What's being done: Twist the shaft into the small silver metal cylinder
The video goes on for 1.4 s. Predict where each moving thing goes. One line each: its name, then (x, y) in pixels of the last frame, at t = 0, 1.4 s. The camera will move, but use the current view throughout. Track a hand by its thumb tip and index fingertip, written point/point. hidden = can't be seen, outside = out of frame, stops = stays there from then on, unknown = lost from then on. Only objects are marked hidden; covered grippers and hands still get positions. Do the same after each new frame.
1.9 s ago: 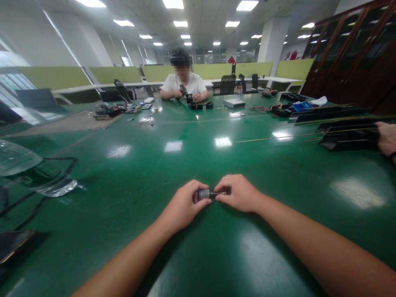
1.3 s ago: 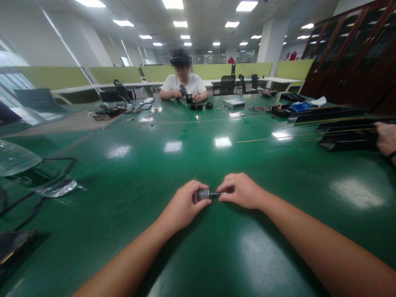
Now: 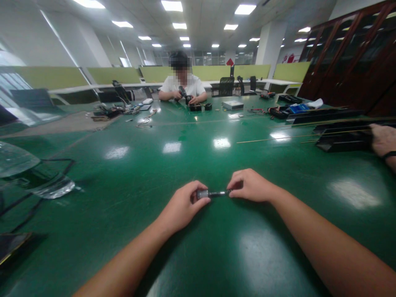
right hand: (231, 195)/(228, 192) (216, 199)/(213, 197)

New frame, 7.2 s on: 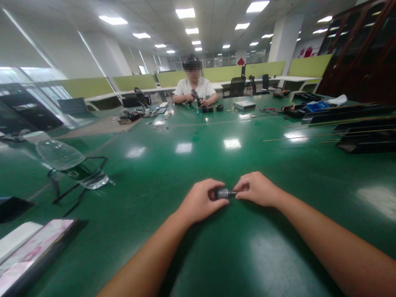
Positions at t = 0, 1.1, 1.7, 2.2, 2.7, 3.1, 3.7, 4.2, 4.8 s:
right hand: (237, 197)/(233, 194) (242, 195)/(240, 193) (253, 193)/(250, 190) (232, 197)/(232, 196) (231, 198)/(229, 196) (232, 198)/(229, 196) (237, 198)/(234, 197) (240, 199)/(239, 197) (243, 198)/(241, 196)

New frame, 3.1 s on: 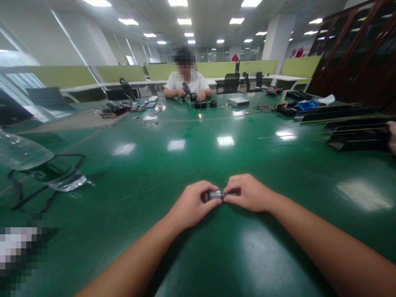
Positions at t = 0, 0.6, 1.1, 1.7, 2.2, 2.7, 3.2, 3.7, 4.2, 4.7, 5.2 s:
right hand: (225, 199)/(222, 197) (230, 199)/(227, 198) (233, 200)/(232, 198) (236, 199)/(234, 197) (244, 194)/(242, 193) (224, 198)/(222, 197) (225, 197)/(221, 196) (228, 199)/(224, 198) (231, 199)/(227, 198) (235, 198)/(232, 197) (237, 198)/(235, 197)

